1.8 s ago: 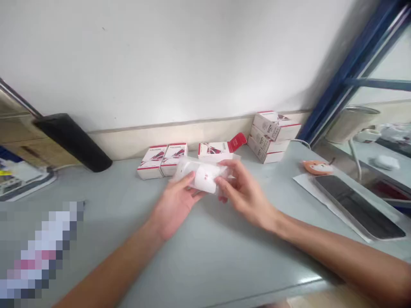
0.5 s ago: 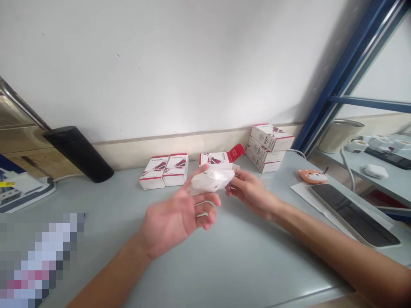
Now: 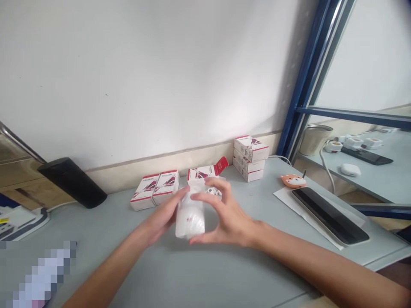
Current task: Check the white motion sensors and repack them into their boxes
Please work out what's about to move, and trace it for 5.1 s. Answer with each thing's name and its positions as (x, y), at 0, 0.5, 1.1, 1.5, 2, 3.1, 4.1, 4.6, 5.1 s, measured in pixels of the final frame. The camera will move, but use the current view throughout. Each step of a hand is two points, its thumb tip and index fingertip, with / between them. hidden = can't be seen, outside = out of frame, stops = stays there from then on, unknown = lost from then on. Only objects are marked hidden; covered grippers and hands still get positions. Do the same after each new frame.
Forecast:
white motion sensor in clear bag: (191, 215) (243, 157) (215, 181) (205, 213) hidden hidden hidden hidden hidden
red and white detector box: (201, 175) (201, 194) (201, 221) (203, 227) (186, 209) (185, 221) (180, 215) (185, 221) (185, 220)
small white mounting bracket: (214, 192) (214, 192) (213, 193) (213, 193) (213, 193) (174, 207) (181, 207) (185, 208) (181, 209)
right hand: (192, 238)/(193, 197) (229, 165)/(245, 141) (208, 205)/(216, 171) (198, 246)/(179, 209) (212, 196)/(210, 187) (178, 203)/(175, 213) (166, 217)/(161, 224) (190, 214)/(190, 213) (190, 197)/(186, 182)

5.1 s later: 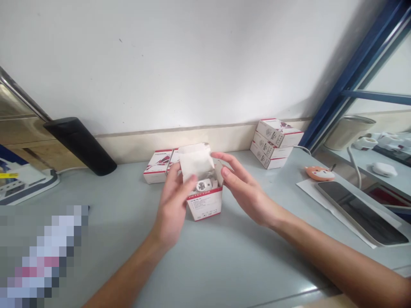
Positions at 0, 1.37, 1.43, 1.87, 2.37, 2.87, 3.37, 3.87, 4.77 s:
red and white detector box: (205, 197) (210, 201) (210, 201) (195, 182) (158, 156) (160, 157) (156, 155) (154, 154) (158, 156)
red and white detector box: (280, 132) (280, 132) (280, 132) (280, 132) (280, 132) (280, 132) (280, 132) (277, 130) (200, 179)
left hand: (193, 172)/(197, 159) (206, 191)/(205, 177) (205, 191)/(207, 180) (169, 166)/(170, 170) unknown
right hand: (221, 171)/(213, 156) (217, 182)/(205, 175) (217, 182)/(205, 175) (202, 203)/(206, 163) (153, 173)/(143, 159) (182, 175)/(185, 153) (186, 177)/(181, 160) (255, 137)/(258, 122) (225, 214)/(225, 181)

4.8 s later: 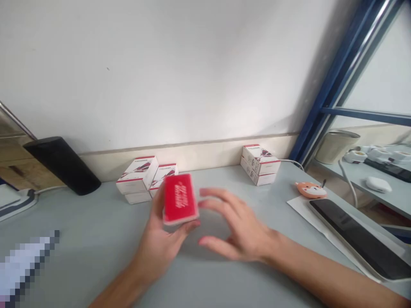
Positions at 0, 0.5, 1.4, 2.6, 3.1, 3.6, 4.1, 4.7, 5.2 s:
red and white detector box: (180, 201) (193, 217) (183, 207) (189, 207) (180, 215) (161, 216) stops
white motion sensor with antenna: hidden hidden (190, 203) (212, 186) (227, 177) (204, 202) (191, 203) (187, 206) (201, 214)
clear plastic bag: hidden hidden (192, 202) (215, 185) (226, 178) (210, 198) (226, 168) (223, 183) (220, 184)
left hand: (192, 218)/(180, 189) (187, 225)/(195, 196) (174, 215)/(186, 186) (193, 216)/(191, 190) (187, 220)/(192, 195) (183, 208)/(203, 200) (179, 207)/(190, 195) (178, 198)/(194, 196) (189, 205)/(209, 203)
right hand: (198, 247)/(196, 208) (196, 247)/(196, 195) (216, 226)/(203, 227) (229, 176)/(231, 183) (239, 162)/(242, 167) (224, 185)/(229, 191) (239, 164)/(250, 167) (231, 180)/(235, 170) (218, 180)/(217, 199)

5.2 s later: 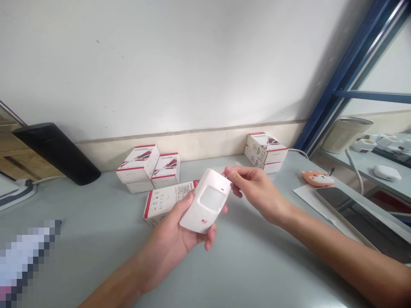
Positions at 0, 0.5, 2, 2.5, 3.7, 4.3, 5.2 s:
white motion sensor with antenna: (206, 201) (217, 211) (171, 186) (183, 195) (192, 200) (192, 199) (209, 195)
clear plastic bag: (224, 173) (222, 174) (222, 174) (222, 180) (222, 169) (211, 163) (213, 183)
left hand: (193, 193)/(214, 191) (208, 200)/(227, 206) (163, 183)/(175, 181) (174, 189)/(191, 193) (184, 195)/(199, 189) (182, 191)/(196, 188) (211, 218)/(212, 190)
right hand: (225, 166)/(223, 187) (307, 108)/(300, 125) (233, 173)/(229, 159) (231, 178)/(228, 175) (238, 168)/(236, 168) (236, 175)/(236, 171) (222, 212)/(228, 203)

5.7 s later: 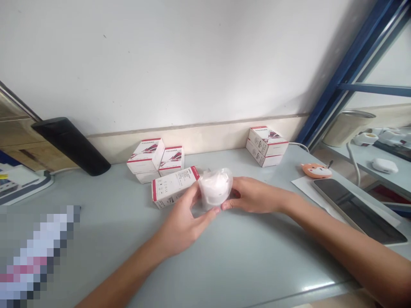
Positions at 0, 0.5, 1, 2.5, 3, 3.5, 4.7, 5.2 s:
red and white detector box: (175, 187) (175, 187) (175, 187) (175, 187) (175, 187) (186, 183) (197, 183) (202, 185)
white motion sensor with antenna: (215, 189) (187, 169) (199, 174) (207, 176) (202, 209) (225, 168) (224, 164) hidden
clear plastic bag: (215, 185) (190, 170) (199, 172) (204, 177) (202, 205) (225, 168) (224, 164) hidden
left hand: (220, 208)/(216, 182) (191, 172)/(190, 159) (200, 181)/(171, 152) (180, 185)/(192, 186) (190, 177)/(182, 217) (198, 191)/(196, 173) (201, 192)/(202, 176) (204, 195)/(203, 170)
right hand: (222, 211)/(220, 200) (224, 175)/(226, 183) (223, 170)/(223, 170) (233, 163)/(234, 174) (214, 251)/(207, 191) (218, 192)/(220, 154) (225, 179)/(226, 145) (219, 197)/(202, 173)

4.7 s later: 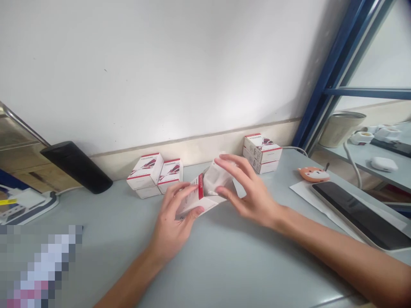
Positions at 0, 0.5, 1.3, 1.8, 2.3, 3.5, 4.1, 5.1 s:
red and white detector box: (193, 197) (198, 198) (196, 198) (201, 198) (207, 207) (187, 179) (167, 166) (167, 166)
left hand: (198, 204)/(198, 189) (201, 208)/(199, 183) (200, 212)/(189, 185) (199, 211)/(193, 193) (200, 209)/(187, 182) (159, 183)/(150, 172) (143, 181)/(138, 175) (129, 185)/(114, 169)
right hand: (219, 191)/(216, 159) (215, 209)/(196, 187) (219, 208)/(210, 196) (217, 202)/(215, 162) (218, 195)/(212, 191) (200, 201)/(199, 174) (190, 183)/(172, 165) (257, 152)/(261, 142)

